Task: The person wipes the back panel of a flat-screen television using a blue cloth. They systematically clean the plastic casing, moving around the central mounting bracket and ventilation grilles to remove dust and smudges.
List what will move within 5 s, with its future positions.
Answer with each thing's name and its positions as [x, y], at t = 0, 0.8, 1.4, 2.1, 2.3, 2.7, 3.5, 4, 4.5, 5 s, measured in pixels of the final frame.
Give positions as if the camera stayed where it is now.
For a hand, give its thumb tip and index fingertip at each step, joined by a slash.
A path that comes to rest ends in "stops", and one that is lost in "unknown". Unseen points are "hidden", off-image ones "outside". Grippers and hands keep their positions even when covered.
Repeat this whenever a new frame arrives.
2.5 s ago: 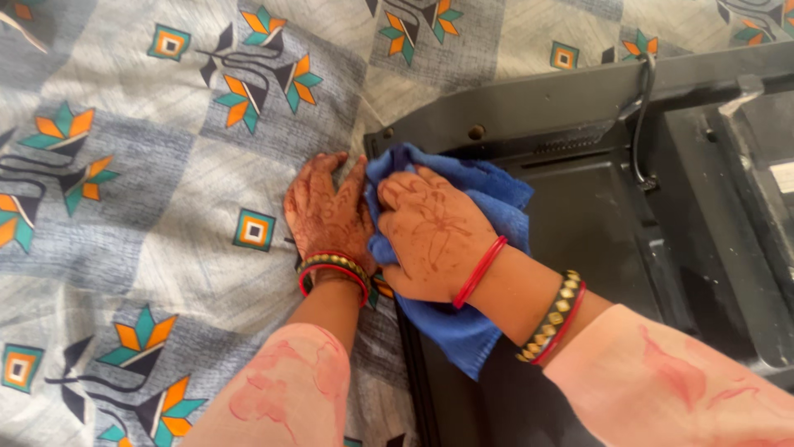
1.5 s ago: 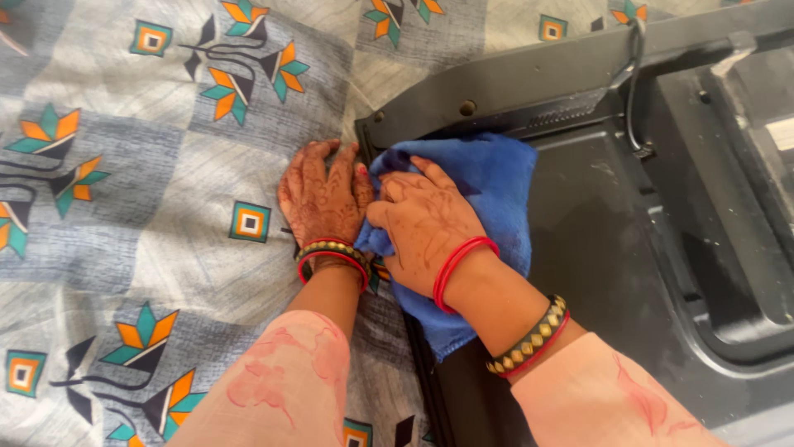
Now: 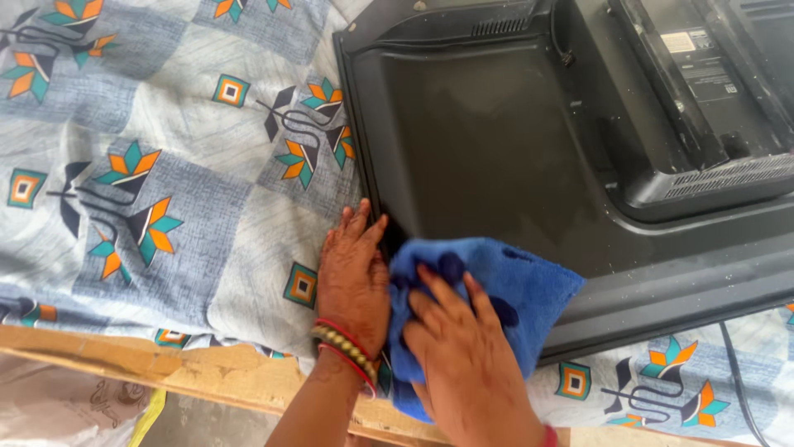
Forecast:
blue cleaning cloth: [478, 304] [489, 304] [490, 303] [518, 326] [516, 325] [507, 325] [549, 347] [523, 331] [582, 326] [601, 326]
left hand: [374, 251]/[380, 211] [383, 268]/[382, 228] [383, 281]/[388, 234] [386, 280]/[392, 237] [384, 279]/[390, 236] [384, 280]/[389, 238] [416, 244]/[389, 215] [427, 250]/[391, 219] [424, 251]/[387, 217] [422, 253]/[382, 218]
right hand: [412, 373]/[408, 326] [466, 398]/[424, 351] [510, 364]/[477, 353] [524, 383]/[495, 351] [494, 387]/[477, 355] [496, 379]/[485, 351] [515, 363]/[537, 355] [503, 393]/[508, 358] [490, 354]/[508, 341] [589, 337]/[590, 317]

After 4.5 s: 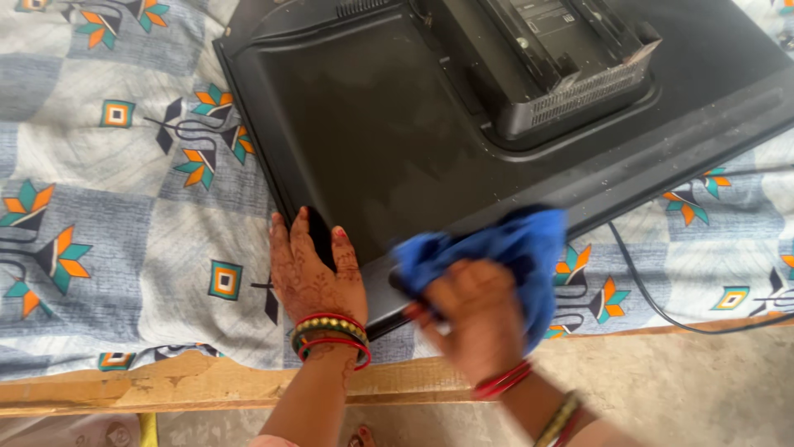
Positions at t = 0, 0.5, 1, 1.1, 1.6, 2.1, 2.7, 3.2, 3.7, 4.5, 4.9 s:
blue cleaning cloth: [490, 263] [515, 262] [436, 284] [426, 267] [486, 251] [488, 262] [447, 281] [553, 255] [506, 263] [432, 292] [512, 222]
left hand: [339, 231]/[299, 209] [337, 234]/[295, 211] [337, 235]/[299, 213] [336, 236]/[298, 213] [337, 241]/[303, 207] [344, 250]/[321, 204] [348, 253]/[328, 206] stops
right hand: [418, 309]/[432, 293] [508, 275]/[506, 258] [381, 320]/[381, 281] [403, 311]/[393, 283] [471, 264]/[465, 243] [497, 220]/[509, 192] [397, 298]/[420, 256] [567, 202]/[600, 184] [480, 269]/[493, 248] [394, 312]/[407, 282] [514, 170]/[531, 161]

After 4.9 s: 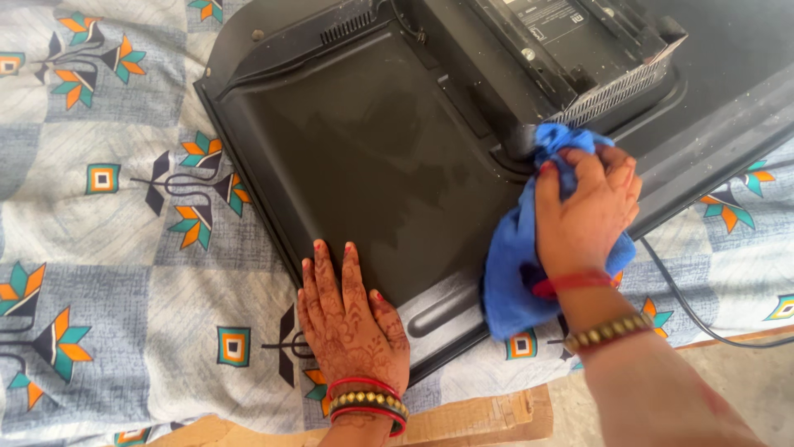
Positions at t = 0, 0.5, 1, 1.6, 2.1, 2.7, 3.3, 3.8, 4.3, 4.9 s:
blue cleaning cloth: [546, 230] [465, 254] [608, 183] [533, 224] [675, 127] [562, 217] [659, 150] [603, 189] [658, 149] [611, 202]
left hand: [374, 294]/[345, 244] [378, 293]/[345, 245] [449, 211]/[398, 165] [453, 206]/[414, 167] [448, 208]/[415, 168] [482, 201]/[451, 154] [559, 196]/[551, 135] [542, 210]/[549, 146] [535, 199]/[549, 151] [536, 197]/[553, 156]
right hand: [542, 172]/[559, 159] [409, 297]/[421, 241] [556, 217]/[581, 136] [479, 282]/[496, 204] [629, 145]/[678, 98] [540, 267]/[550, 223] [609, 164]/[665, 138] [582, 226]/[608, 184] [631, 146]/[665, 144] [601, 210]/[623, 163]

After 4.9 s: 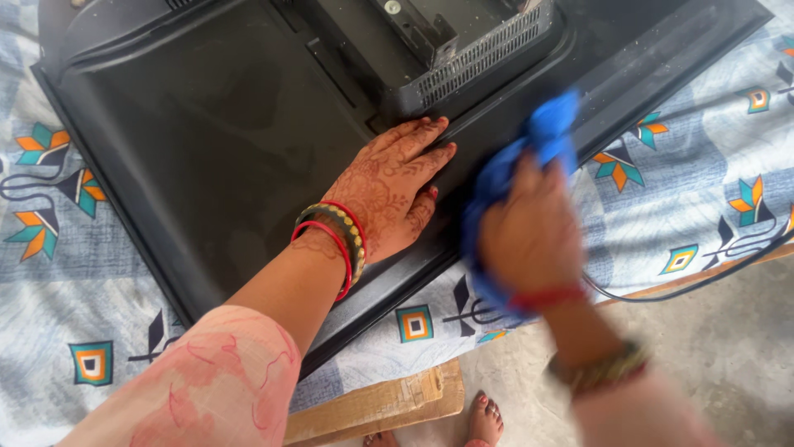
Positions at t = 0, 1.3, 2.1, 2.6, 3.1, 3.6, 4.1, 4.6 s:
blue cleaning cloth: [519, 192] [566, 138] [542, 155] [626, 89] [536, 177] [616, 91] [607, 94] [534, 138]
left hand: [429, 192]/[448, 144] [445, 193]/[443, 145] [500, 133]/[482, 98] [504, 124]/[476, 96] [490, 118]/[481, 96] [482, 121]/[477, 88] [472, 116]/[473, 91] [403, 163]/[415, 130]
right hand: [506, 201]/[533, 148] [578, 128]/[603, 103] [488, 185]/[549, 111] [608, 84]/[665, 19] [456, 225]/[505, 123] [600, 102]/[652, 6] [555, 106]/[607, 34] [513, 174]/[503, 92]

